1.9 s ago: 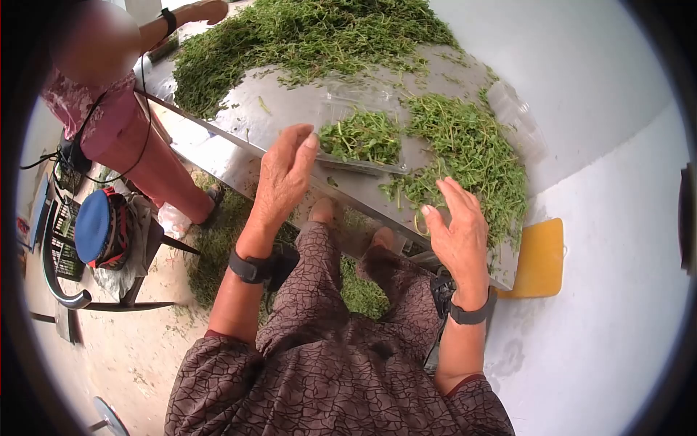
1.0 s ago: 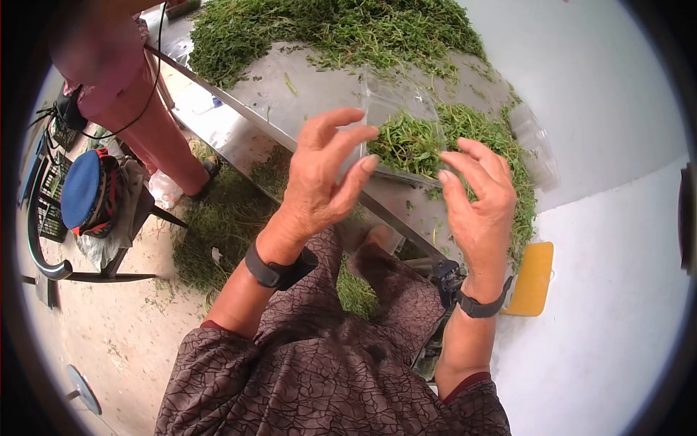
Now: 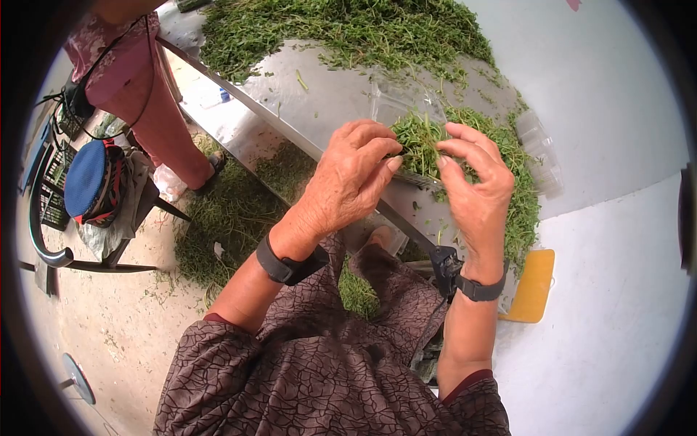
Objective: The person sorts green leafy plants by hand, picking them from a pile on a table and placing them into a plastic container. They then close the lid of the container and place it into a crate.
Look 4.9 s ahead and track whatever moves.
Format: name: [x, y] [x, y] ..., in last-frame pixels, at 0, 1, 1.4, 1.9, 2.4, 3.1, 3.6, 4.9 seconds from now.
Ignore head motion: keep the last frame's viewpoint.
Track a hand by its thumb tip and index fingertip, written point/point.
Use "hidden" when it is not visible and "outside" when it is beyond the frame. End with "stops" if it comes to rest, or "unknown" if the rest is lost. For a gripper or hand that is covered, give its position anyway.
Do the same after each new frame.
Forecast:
bunch of green leafy stems: hidden hidden hidden hidden hidden [526, 210] [547, 204] [501, 208]
left hand: [393, 161]/[397, 147] [392, 179]/[399, 158] [374, 156]/[381, 140] [357, 150]/[367, 136] [344, 110]/[354, 106] [353, 110]/[352, 107] [352, 113]/[350, 112] [355, 117]/[353, 118]
right hand: [446, 163]/[444, 147] [437, 178]/[443, 171] [444, 165]/[453, 144] [450, 160]/[453, 142] [528, 235]/[535, 218] [524, 221]/[531, 212] [551, 213]/[551, 206] [507, 217]/[502, 213]

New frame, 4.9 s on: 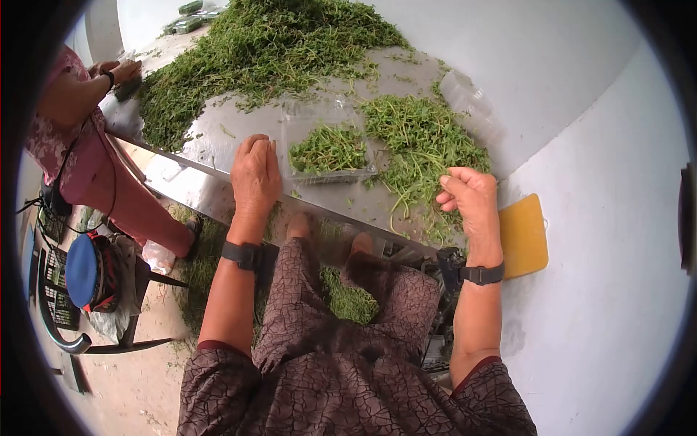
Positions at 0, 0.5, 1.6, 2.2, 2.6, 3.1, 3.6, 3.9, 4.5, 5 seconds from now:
bunch of green leafy stems: [433, 171] [448, 184] [402, 200] [397, 241] [392, 248] [402, 242] [390, 241] [388, 247] [384, 263] [357, 238]
left hand: [270, 145]/[270, 147] [271, 158]/[276, 159] [415, 223]/[423, 213] [392, 258]/[381, 253] [389, 258]/[374, 257] [376, 264]/[380, 259] [381, 254]/[370, 252] [378, 257]/[368, 255] [366, 275]/[364, 270] [353, 236]/[358, 232]
right hand: [442, 177]/[437, 175] [458, 195]/[451, 189] [408, 241]/[413, 225] [414, 240]/[408, 223] [407, 245]/[404, 238] [409, 244]/[410, 239] [397, 246]/[395, 231] [398, 251]/[395, 243] [397, 266]/[391, 260] [393, 261]/[391, 259]

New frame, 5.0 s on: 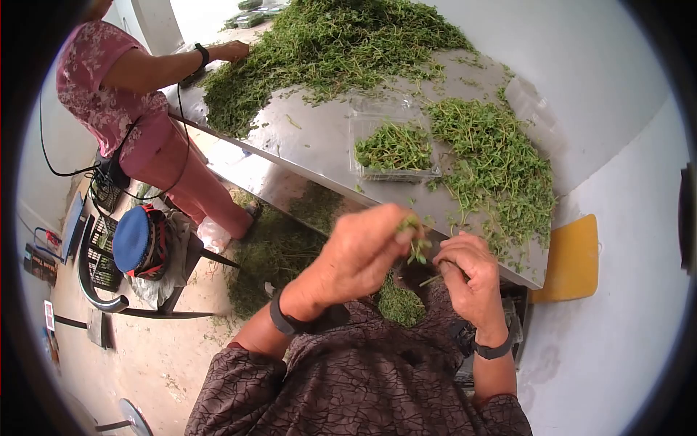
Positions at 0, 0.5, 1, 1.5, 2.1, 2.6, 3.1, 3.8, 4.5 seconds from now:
bunch of green leafy stems: [415, 237] [405, 142] [389, 150] hidden hidden hidden hidden hidden hidden
left hand: [411, 234]/[417, 231] [380, 141]/[399, 127] [345, 152]/[361, 124] [367, 171]/[374, 149] [373, 162]/[371, 146] [356, 181]/[382, 165] [371, 170]/[382, 160] [330, 148]/[342, 131] [358, 161]/[361, 153]

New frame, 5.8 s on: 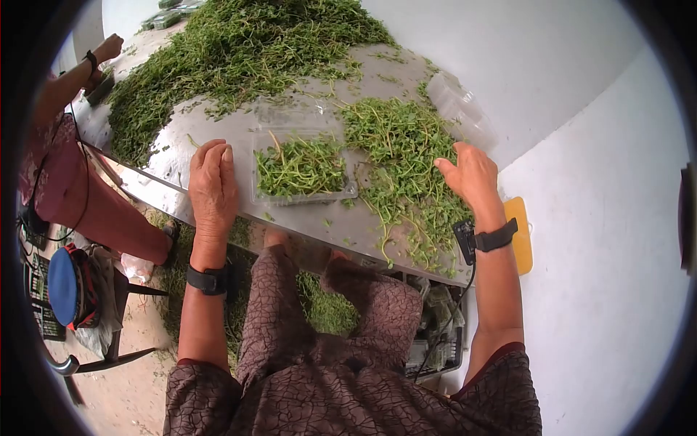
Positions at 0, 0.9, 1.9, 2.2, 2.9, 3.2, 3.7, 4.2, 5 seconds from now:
bunch of green leafy stems: hidden [437, 161] [415, 157] [329, 143] [298, 124] [308, 123] [322, 201] [333, 313] [324, 293]
left hand: [227, 151]/[225, 146] [229, 155]/[229, 155] [231, 157]/[229, 158] [232, 157]/[230, 157] [232, 158]/[230, 158] [232, 159]/[229, 160] [264, 223]/[288, 193] [303, 313]/[329, 284] [312, 305]/[315, 293]
right hand: [442, 164]/[453, 157] [436, 164]/[448, 173] [416, 152]/[413, 161] [328, 135]/[331, 146] [292, 125]/[289, 124] [304, 123]/[301, 121] [325, 208]/[319, 207] [327, 307]/[323, 312] [335, 292]/[331, 288]

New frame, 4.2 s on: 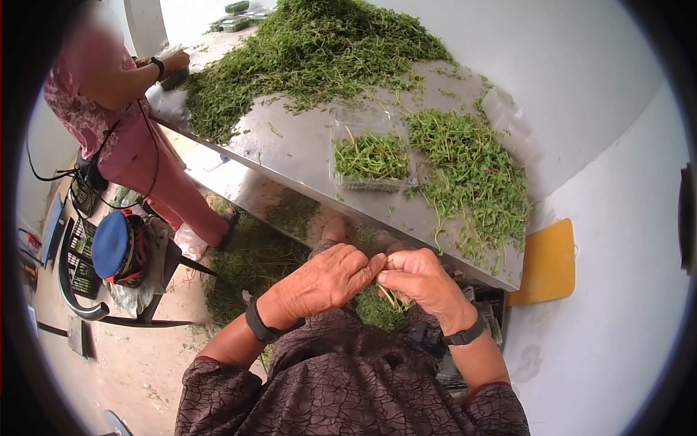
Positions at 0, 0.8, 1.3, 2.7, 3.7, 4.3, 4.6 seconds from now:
bunch of green leafy stems: [384, 283] [380, 265] [374, 269] [371, 151] hidden hidden hidden
left hand: [357, 284]/[386, 256] [366, 276]/[372, 265] [368, 269]/[367, 263] [330, 131]/[337, 126] [322, 158]/[328, 143] [365, 164]/[357, 148] [338, 149]/[340, 133]
right hand: [380, 278]/[376, 282] [390, 264]/[386, 261] [385, 271]/[387, 272] [421, 213]/[412, 204] [418, 222]/[412, 216] [413, 226]/[409, 221] [411, 227]/[407, 222]

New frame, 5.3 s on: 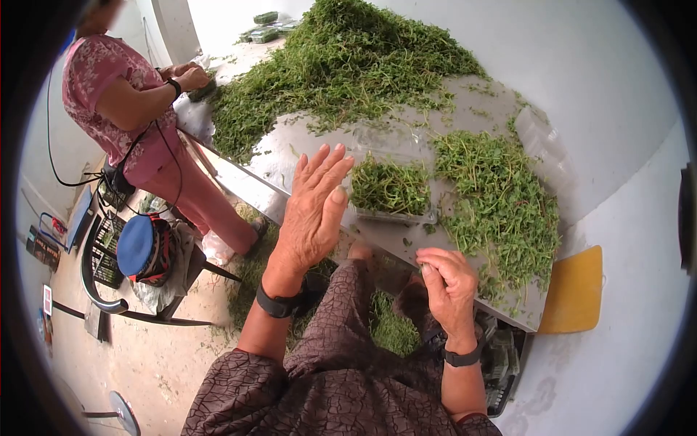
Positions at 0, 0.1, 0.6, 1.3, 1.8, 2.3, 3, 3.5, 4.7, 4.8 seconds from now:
left hand: [346, 189]/[351, 158] [341, 203]/[347, 169] [363, 218]/[365, 188] [355, 190]/[357, 162] [315, 172]/[323, 159] [327, 172]/[323, 163] [300, 184]/[308, 177] [312, 180]/[316, 177] [382, 282]/[391, 261] [365, 266]/[375, 250]
right hand: [426, 264]/[422, 260] [425, 264]/[422, 260] [424, 263]/[422, 258] [425, 263]/[424, 258] [486, 238]/[490, 230] [471, 229]/[481, 230] [488, 212]/[481, 207] [437, 163]/[436, 162] [444, 275]/[453, 250] [438, 271]/[448, 242]

